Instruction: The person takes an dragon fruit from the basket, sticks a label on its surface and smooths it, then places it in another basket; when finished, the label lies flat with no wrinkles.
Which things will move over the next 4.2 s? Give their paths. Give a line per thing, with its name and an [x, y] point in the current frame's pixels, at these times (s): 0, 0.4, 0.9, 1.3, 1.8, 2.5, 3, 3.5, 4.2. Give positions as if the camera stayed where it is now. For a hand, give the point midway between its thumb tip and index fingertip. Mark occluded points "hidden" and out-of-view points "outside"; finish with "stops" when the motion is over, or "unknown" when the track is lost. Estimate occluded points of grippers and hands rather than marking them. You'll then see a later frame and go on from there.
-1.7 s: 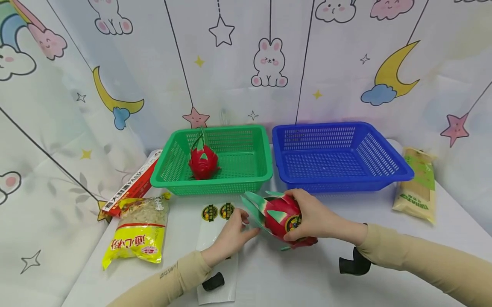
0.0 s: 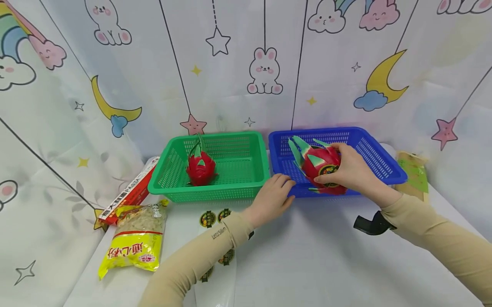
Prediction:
red dragon fruit with round label: [322, 166] [322, 166] [318, 159] [313, 157] [309, 158] [306, 158] [305, 157] [303, 158] [301, 159]
right hand: [325, 162] [324, 162] [320, 156] [315, 153] [310, 154] [305, 153] [304, 153] [301, 154] [298, 156]

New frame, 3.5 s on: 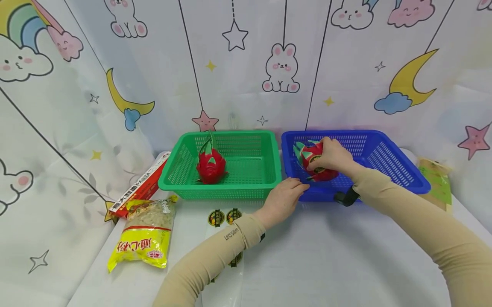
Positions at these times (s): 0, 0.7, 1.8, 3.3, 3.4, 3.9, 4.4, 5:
red dragon fruit with round label: [318, 161] [315, 162] [314, 163] [313, 166] [313, 166] [313, 169] stops
right hand: [317, 157] [313, 158] [310, 159] [307, 161] [307, 162] [308, 165] [308, 163] [307, 168]

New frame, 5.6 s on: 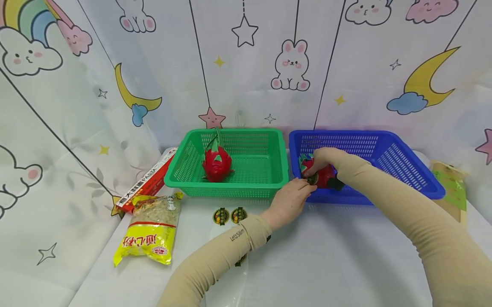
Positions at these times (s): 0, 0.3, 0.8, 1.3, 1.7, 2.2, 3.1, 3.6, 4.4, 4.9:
left hand: [315, 192] [315, 191] [315, 191] [316, 191] [316, 191] [315, 191] [315, 192] [315, 196] [291, 222] [277, 224]
right hand: [313, 169] [313, 167] [312, 159] [320, 157] [324, 155] [328, 161] [332, 180] [333, 188] [331, 207] [309, 211]

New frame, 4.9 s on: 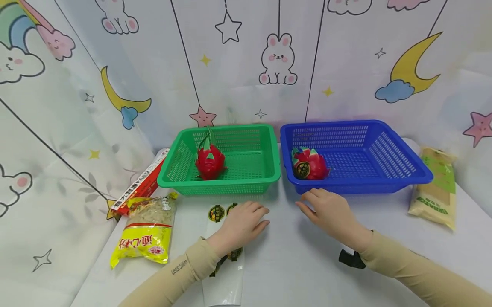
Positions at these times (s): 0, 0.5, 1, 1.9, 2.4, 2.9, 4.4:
left hand: [270, 218] [255, 213] [243, 208] [241, 196] [252, 172] [240, 139] [216, 141]
right hand: [300, 203] [277, 204] [263, 201] [257, 184] stops

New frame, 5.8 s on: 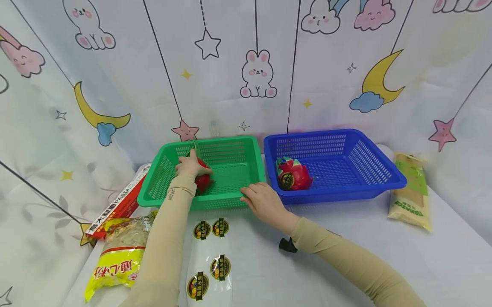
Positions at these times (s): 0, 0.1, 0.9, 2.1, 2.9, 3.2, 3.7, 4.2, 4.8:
red dragon fruit without label: [198, 175] [198, 174] [202, 168] [204, 172] [207, 179] [208, 186] [216, 206] [231, 222] [243, 237]
left hand: [203, 159] [204, 158] [210, 149] [212, 149] [218, 156] [222, 163] [234, 183] [249, 201] [263, 221]
right hand: [242, 196] [242, 196] [242, 196] [242, 195] [242, 196] [242, 196] [244, 197] [254, 201] [261, 224]

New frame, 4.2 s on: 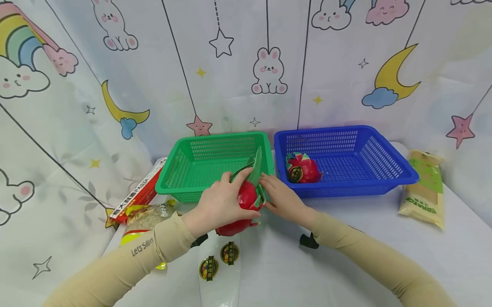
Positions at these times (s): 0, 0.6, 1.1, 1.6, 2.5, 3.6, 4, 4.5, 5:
red dragon fruit without label: [240, 209] [251, 224] [261, 232] [269, 239] [275, 247] [275, 250] [275, 243] stops
left hand: [257, 191] [270, 210] [279, 218] [285, 223] [290, 228] [278, 214] [270, 208] [268, 206] [264, 208]
right hand: [263, 193] [269, 214] [277, 220] [283, 226] [286, 235] [285, 238] [285, 231] [288, 230] [289, 225]

